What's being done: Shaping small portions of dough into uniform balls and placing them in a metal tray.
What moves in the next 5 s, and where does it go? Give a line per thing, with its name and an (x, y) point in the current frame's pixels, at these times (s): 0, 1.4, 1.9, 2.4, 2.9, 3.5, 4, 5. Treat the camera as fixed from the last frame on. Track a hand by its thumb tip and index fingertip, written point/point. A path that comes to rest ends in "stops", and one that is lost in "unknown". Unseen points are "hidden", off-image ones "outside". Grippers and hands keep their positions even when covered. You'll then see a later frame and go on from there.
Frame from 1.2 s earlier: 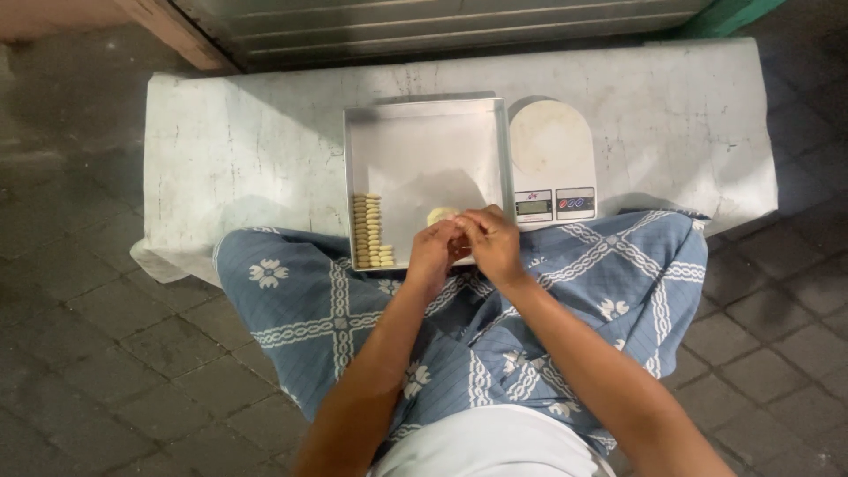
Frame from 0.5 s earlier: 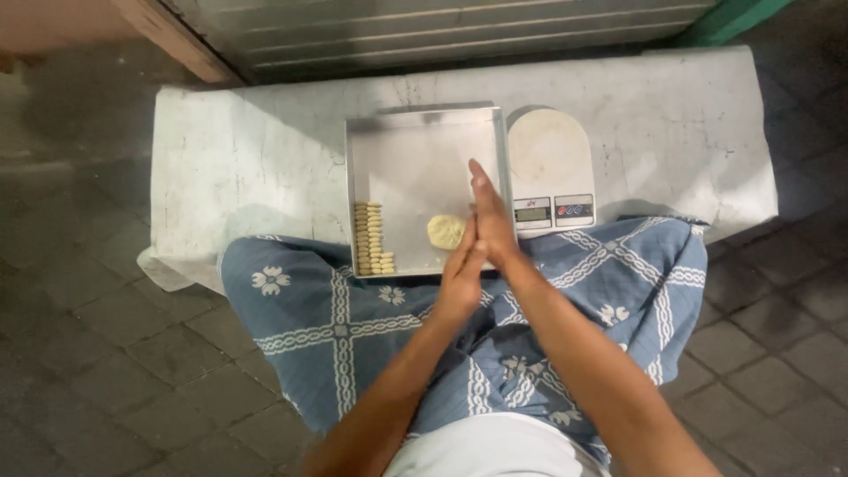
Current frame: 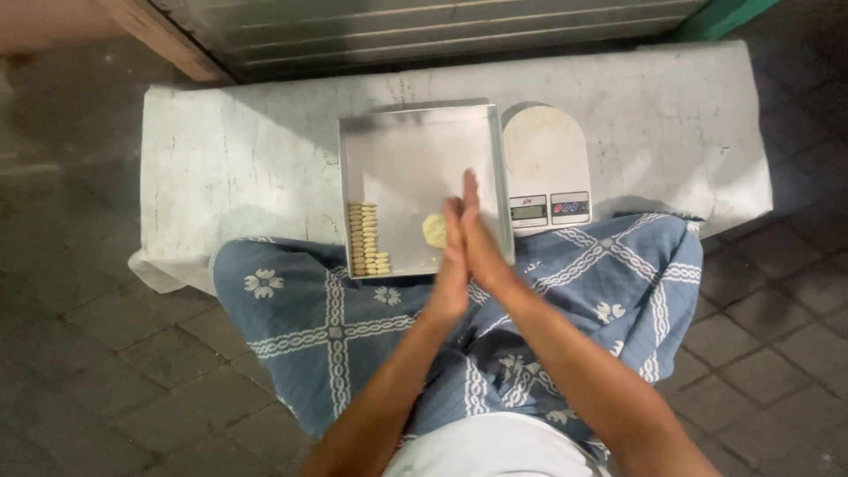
left hand: (449, 245)/(451, 196) (432, 229)/(479, 209) (417, 221)/(456, 218) (439, 220)/(460, 212) (461, 247)/(457, 223) (465, 244)/(459, 220) (464, 245)/(461, 222) (452, 239)/(447, 220)
right hand: (476, 209)/(473, 174) (472, 214)/(481, 168) (465, 228)/(464, 187) (454, 272)/(450, 251) (458, 262)/(455, 235) (457, 259)/(455, 234) stops

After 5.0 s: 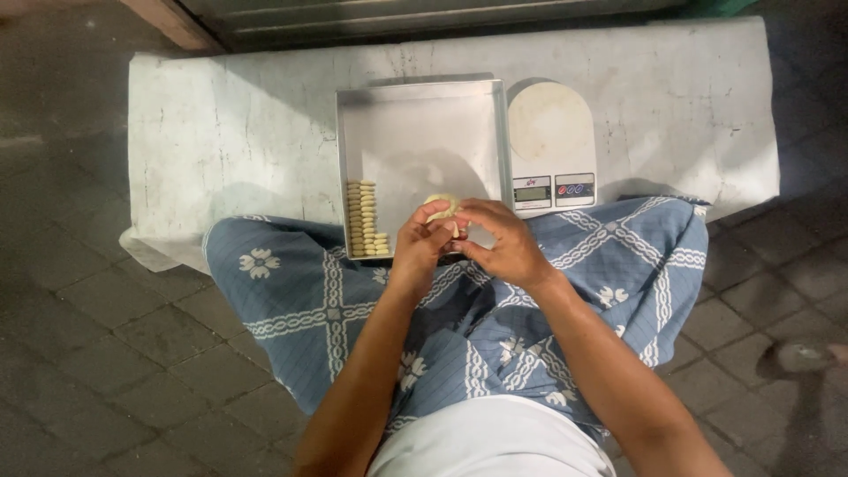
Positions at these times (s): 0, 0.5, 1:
left hand: (450, 224)/(445, 204) (463, 232)/(453, 211) (462, 238)/(451, 212)

